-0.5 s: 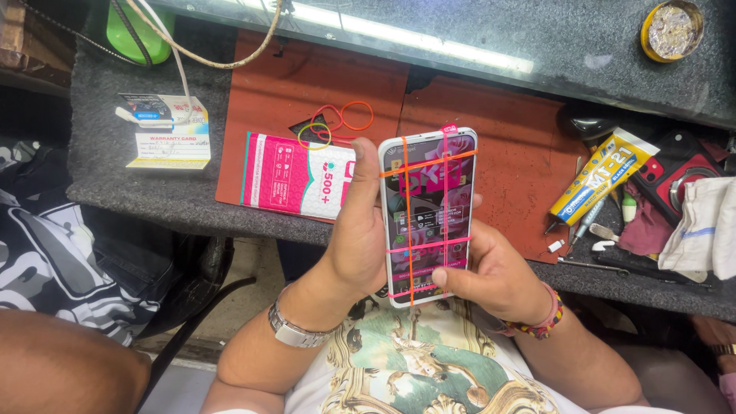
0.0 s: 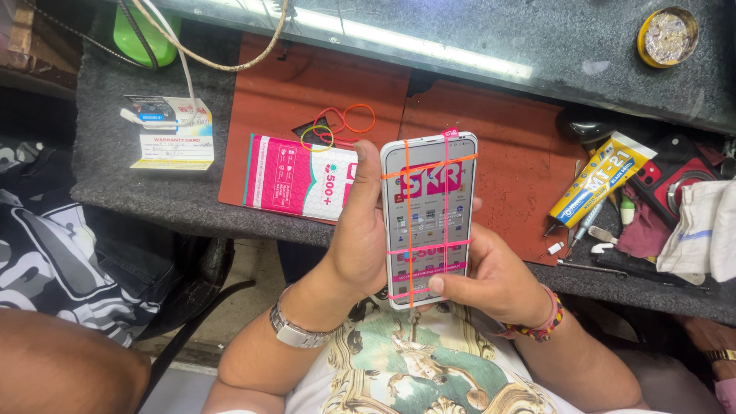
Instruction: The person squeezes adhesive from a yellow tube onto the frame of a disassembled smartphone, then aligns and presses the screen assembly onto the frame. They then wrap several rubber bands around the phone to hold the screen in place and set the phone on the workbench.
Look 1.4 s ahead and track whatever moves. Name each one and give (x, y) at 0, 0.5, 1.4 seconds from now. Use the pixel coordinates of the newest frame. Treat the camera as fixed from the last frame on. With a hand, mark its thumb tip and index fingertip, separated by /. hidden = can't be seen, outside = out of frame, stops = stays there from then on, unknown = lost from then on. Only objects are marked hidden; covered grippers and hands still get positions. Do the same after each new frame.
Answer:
left hand: (355, 147)/(455, 155) (352, 146)/(451, 153) (341, 153)/(429, 150)
right hand: (437, 278)/(416, 243) (439, 301)/(419, 234) (471, 240)/(425, 207)

